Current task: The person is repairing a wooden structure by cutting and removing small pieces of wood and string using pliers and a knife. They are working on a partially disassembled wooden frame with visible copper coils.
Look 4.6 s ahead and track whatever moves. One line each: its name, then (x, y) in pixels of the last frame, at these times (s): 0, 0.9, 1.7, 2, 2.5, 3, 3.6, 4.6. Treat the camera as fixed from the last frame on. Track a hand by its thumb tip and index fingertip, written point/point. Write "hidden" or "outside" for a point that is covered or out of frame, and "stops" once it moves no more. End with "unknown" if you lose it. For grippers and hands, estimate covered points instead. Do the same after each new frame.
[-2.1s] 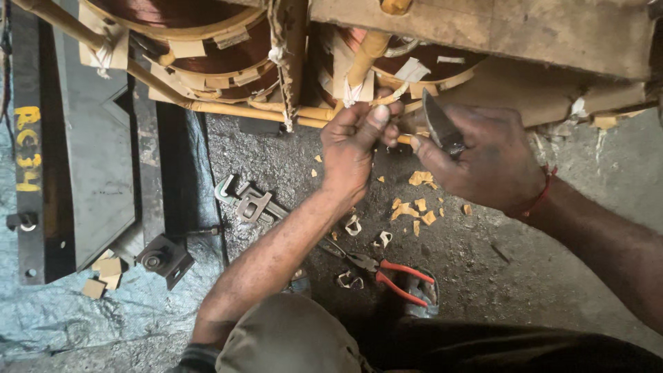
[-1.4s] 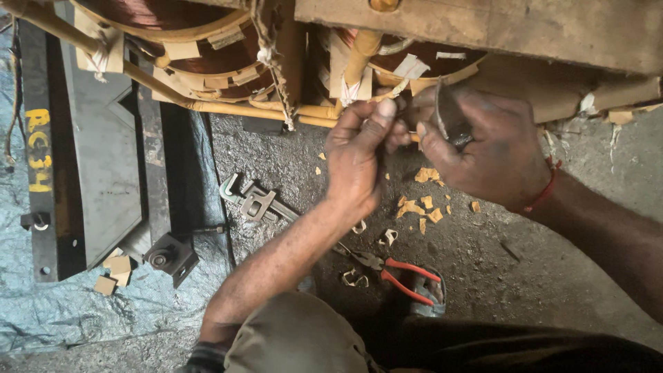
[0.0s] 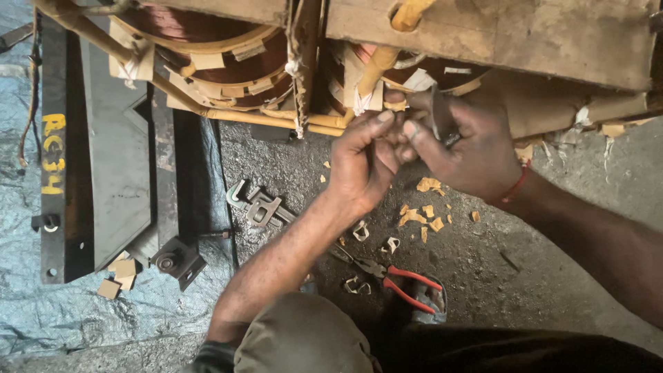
steel knife with dark handle: (443, 124) (435, 145) (440, 119) (445, 123) (423, 126) (415, 126) (417, 127) (436, 123)
left hand: (383, 116)/(394, 110) (395, 122)/(401, 117) (382, 134)/(383, 133) (409, 133)/(402, 120) (404, 126)/(401, 116) (346, 123)/(345, 132) (398, 127)/(393, 113) (385, 134)/(387, 124)
right hand: (410, 128)/(401, 108) (412, 136)/(404, 122) (414, 121)/(405, 103) (416, 122)/(408, 107) (412, 126)/(411, 104) (412, 124)/(414, 111) (407, 126)/(412, 106) (410, 128)/(408, 126)

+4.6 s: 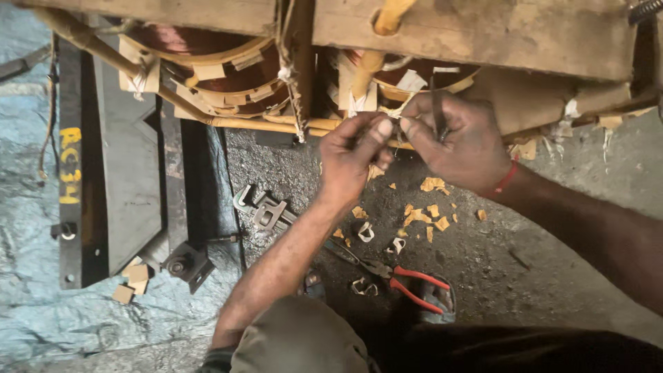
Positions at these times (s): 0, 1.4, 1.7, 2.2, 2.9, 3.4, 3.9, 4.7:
steel knife with dark handle: (439, 119) (438, 124) (457, 89) outside (634, 5) stops
red-handled pliers: (400, 279) (400, 279) (400, 279) (400, 279) (399, 277) (412, 278) (427, 210) (417, 201)
left hand: (385, 132)/(387, 122) (397, 108)/(400, 121) (383, 118)/(392, 129) (379, 145)/(374, 112) (407, 147)/(383, 101) (391, 130)/(386, 127) (400, 162)/(402, 125) (411, 176)/(404, 124)
right hand: (408, 125)/(406, 123) (410, 128)/(404, 124) (446, 198)/(472, 120) (522, 21)/outside (408, 289)/(398, 266) (434, 306)/(423, 292) (441, 267)/(417, 231) (443, 245)/(420, 229)

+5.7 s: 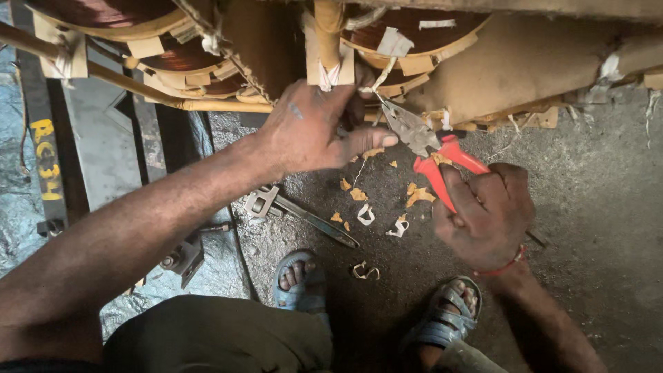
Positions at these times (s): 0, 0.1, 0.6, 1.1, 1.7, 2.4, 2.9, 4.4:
red-handled pliers: (437, 157) (432, 156) (400, 185) (406, 177) (403, 188) (410, 175) (403, 189) (414, 180)
left hand: (379, 147)/(361, 91) (383, 142)/(369, 89) (384, 146)/(374, 108) (383, 132)/(366, 105) (379, 144)/(377, 81) (375, 132)/(371, 84) (377, 144)/(372, 100) (376, 136)/(370, 86)
right hand: (447, 198)/(450, 173) (443, 202)/(444, 178) (443, 246)/(408, 216) (429, 228)/(414, 216) (443, 253)/(414, 224) (421, 227)/(414, 207) (440, 256)/(421, 237) (458, 228)/(444, 227)

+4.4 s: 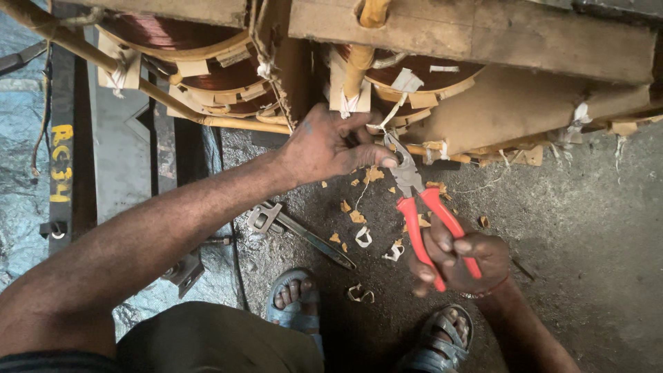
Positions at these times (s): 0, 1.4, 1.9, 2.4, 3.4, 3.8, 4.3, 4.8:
red-handled pliers: (418, 203) (411, 204) (415, 203) (406, 202) (431, 188) (412, 206) (414, 208) (419, 201)
left hand: (384, 163)/(379, 120) (377, 161)/(374, 132) (378, 164)/(376, 130) (376, 159)/(376, 132) (376, 162)/(372, 136) (376, 164)/(379, 134) (374, 169)/(380, 136) (373, 162)/(369, 148)
right hand: (458, 249)/(445, 247) (439, 253)/(431, 246) (426, 257)/(420, 243) (442, 264)/(426, 249) (457, 238)/(451, 217) (455, 266)/(435, 250) (460, 258)/(439, 251) (435, 251)/(443, 245)

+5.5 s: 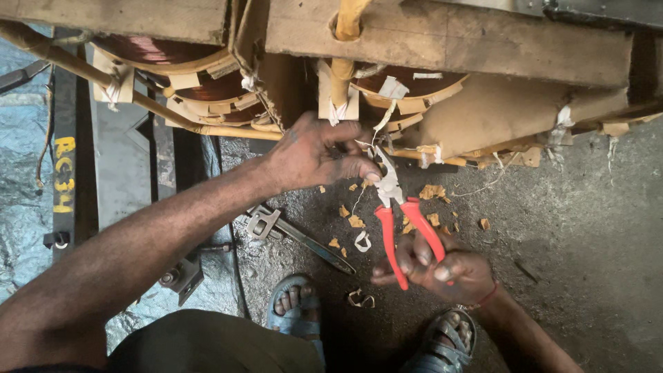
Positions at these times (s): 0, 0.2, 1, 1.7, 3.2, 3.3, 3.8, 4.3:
red-handled pliers: (399, 213) (401, 212) (402, 210) (376, 238) (419, 328) (408, 317) (413, 300) (413, 300)
left hand: (369, 172)/(363, 149) (369, 168)/(362, 151) (364, 169)/(348, 154) (347, 148)/(345, 139) (341, 147)/(323, 146) (339, 138)/(311, 115) (370, 112)/(338, 59) (360, 75)/(334, 46)
right hand: (442, 278)/(427, 265) (442, 273)/(432, 263) (418, 265)/(412, 252) (385, 285)/(382, 280) (406, 333)/(395, 317) (404, 324)/(392, 311) (421, 304)/(410, 288) (488, 155)/(494, 118)

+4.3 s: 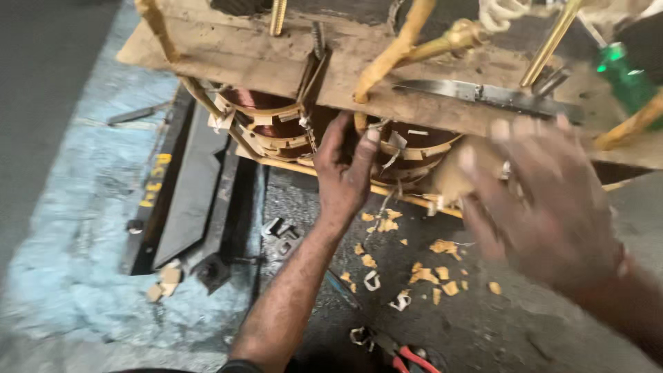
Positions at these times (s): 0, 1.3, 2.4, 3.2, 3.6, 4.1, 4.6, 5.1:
steel knife with dark handle: (489, 96) (392, 161) (389, 158) (383, 135) (389, 155) (386, 157) (399, 152) (387, 159)
left hand: (372, 133)/(358, 111) (368, 151)/(366, 116) (369, 144)/(364, 116) (370, 136)/(374, 110) (366, 142)/(368, 107) (375, 138)/(374, 109) (371, 134)/(378, 103) (374, 137)/(379, 104)
right hand: (464, 208)/(466, 178) (392, 182)/(390, 183) (389, 169)/(390, 168) (379, 145)/(383, 131) (390, 171)/(387, 166) (382, 173)/(378, 174) (388, 171)/(382, 178) (383, 175)/(378, 177)

